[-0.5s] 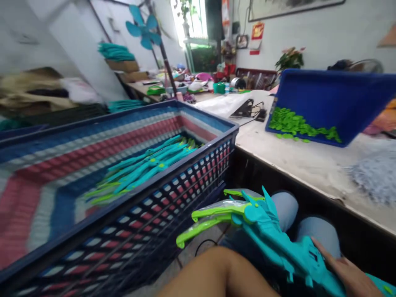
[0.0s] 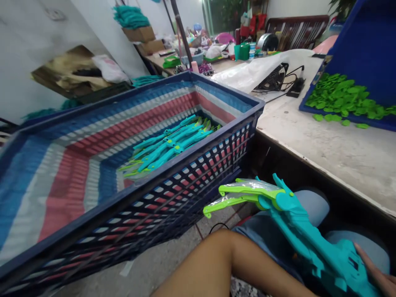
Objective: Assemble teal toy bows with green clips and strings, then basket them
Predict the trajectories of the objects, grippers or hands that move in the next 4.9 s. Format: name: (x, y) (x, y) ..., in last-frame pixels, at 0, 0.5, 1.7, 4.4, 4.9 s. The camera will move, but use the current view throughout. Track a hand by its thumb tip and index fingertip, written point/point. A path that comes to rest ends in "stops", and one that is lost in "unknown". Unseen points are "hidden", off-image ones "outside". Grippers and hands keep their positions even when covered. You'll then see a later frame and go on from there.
teal toy bow with green tips: (341, 255) (347, 236) hidden (329, 221) (349, 226)
teal toy bow with green tips: (322, 271) (326, 259) (310, 235) stops
teal toy bow with green tips: (312, 276) (317, 273) (306, 266) stops

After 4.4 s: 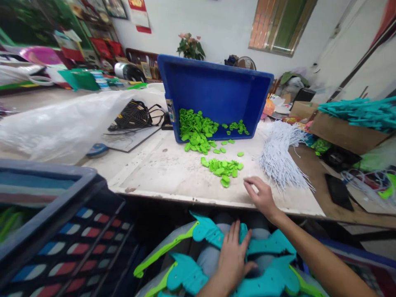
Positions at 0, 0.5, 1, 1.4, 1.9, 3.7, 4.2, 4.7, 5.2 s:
teal toy bow with green tips: (243, 239) (248, 253) (248, 253) (245, 245) (248, 245) (243, 242) (250, 243) stops
teal toy bow with green tips: (238, 285) (238, 285) (238, 285) (238, 285) (238, 285) (238, 285) (223, 281) outside outside
small green clip: hidden hidden (252, 189) (263, 198) (254, 243) (250, 241) stops
white string: hidden hidden hidden hidden hidden (294, 183) outside (379, 252) (366, 249)
right hand: (246, 184)/(241, 182) (240, 194)/(238, 191) (252, 185)/(248, 188) (264, 201)/(257, 194) (256, 250)/(251, 240) (290, 199)/(287, 196) outside outside outside

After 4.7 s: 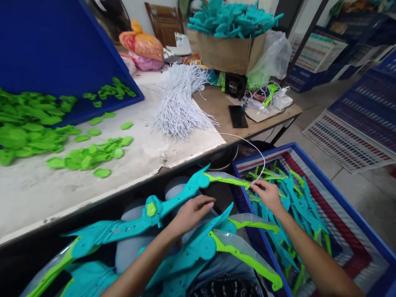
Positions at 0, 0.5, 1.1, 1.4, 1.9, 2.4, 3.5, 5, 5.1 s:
teal toy bow with green tips: (152, 212) (153, 211) (154, 205) (154, 205) (164, 207) (127, 229) (108, 241) outside outside
small green clip: (151, 209) (152, 209) (154, 203) (154, 204) (164, 203) (127, 225) hidden hidden hidden
white string: (257, 148) (252, 151) (251, 151) (231, 190) (171, 204) (156, 229) (73, 278) outside outside
left hand: (214, 205)/(218, 202) (242, 194)/(242, 195) (250, 193)/(248, 195) (217, 192)/(213, 195) (29, 234)/(35, 247) (69, 253)/(84, 245) outside outside outside
right hand: (251, 185)/(250, 187) (249, 187)/(248, 189) (246, 190)/(244, 188) (247, 189)/(250, 175) (244, 174)/(244, 166) (215, 239)/(185, 240) (138, 228)/(118, 231) outside outside

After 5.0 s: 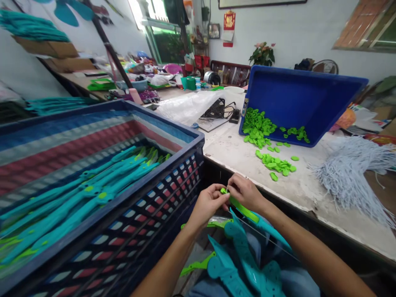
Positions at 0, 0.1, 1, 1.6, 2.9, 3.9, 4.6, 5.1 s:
teal toy bow with green tips: (273, 233) (274, 234) (303, 251) (311, 258) (305, 252) (294, 235) stops
white string: (263, 237) (263, 239) (314, 248) (323, 250) (335, 264) hidden hidden hidden
small green clip: hidden hidden hidden hidden hidden (287, 169) (306, 194) (297, 192)
left hand: (231, 192)/(227, 190) (230, 192)/(226, 191) (230, 177)/(226, 178) (228, 178)/(229, 181) (240, 182)/(241, 182) (294, 240)/(283, 223) (292, 239)/(279, 224) (292, 240)/(286, 228)
right hand: (229, 186)/(230, 190) (232, 180)/(232, 184) (234, 182)/(232, 184) (232, 180)/(227, 179) (245, 176)/(243, 179) (283, 173)/(281, 167) (312, 194)/(308, 191) (296, 193)/(295, 185)

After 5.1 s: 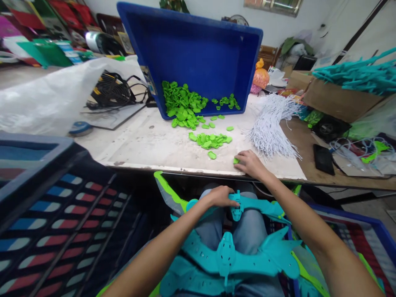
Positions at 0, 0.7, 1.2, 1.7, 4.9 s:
teal toy bow with green tips: (236, 205) (239, 207) (237, 205) (242, 215) hidden
teal toy bow with green tips: (226, 252) (226, 252) (226, 252) (226, 252) (225, 214)
small green clip: (236, 161) (239, 206) (239, 207) (242, 221) hidden
left hand: (239, 206)/(235, 196) (241, 201)/(238, 202) (240, 208)/(238, 198) (227, 211)/(235, 201) unknown
right hand: (235, 163)/(233, 156) (240, 212)/(236, 205) (237, 213)/(239, 194) (240, 221)/(246, 201) (245, 214)/(232, 202)

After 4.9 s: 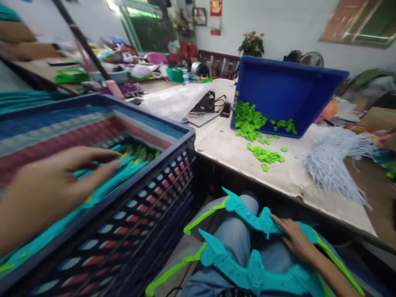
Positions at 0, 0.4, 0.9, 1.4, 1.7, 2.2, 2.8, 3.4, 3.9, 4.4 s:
teal toy bow with green tips: (266, 223) (266, 221) (269, 218) (269, 216) (269, 217) (271, 217) (269, 218) (268, 219) (275, 220) (279, 226)
small green clip: (265, 167) (264, 166) (280, 173) (277, 172) (281, 179) (272, 214) (269, 219) (269, 215) hidden hidden
small green clip: hidden hidden hidden hidden hidden hidden (281, 158) (280, 158) (301, 193) (284, 228)
left hand: (110, 164)/(118, 156) (262, 237)/(263, 210) (266, 228)/(269, 202) (268, 219)/(269, 201) (269, 213)/(272, 206) (277, 211)/(272, 213) (274, 214)/(271, 212) (262, 225)/(273, 215) (281, 216)/(272, 217) (288, 218)/(273, 219)
right hand: (283, 235)/(271, 217) (263, 167)/(264, 163) (287, 176)/(285, 172) (276, 174)/(276, 173) (280, 182)/(278, 177) (273, 219)/(270, 214) (267, 221)/(271, 204) (278, 159)/(279, 156) (297, 195)/(293, 189) (284, 234)/(282, 224)

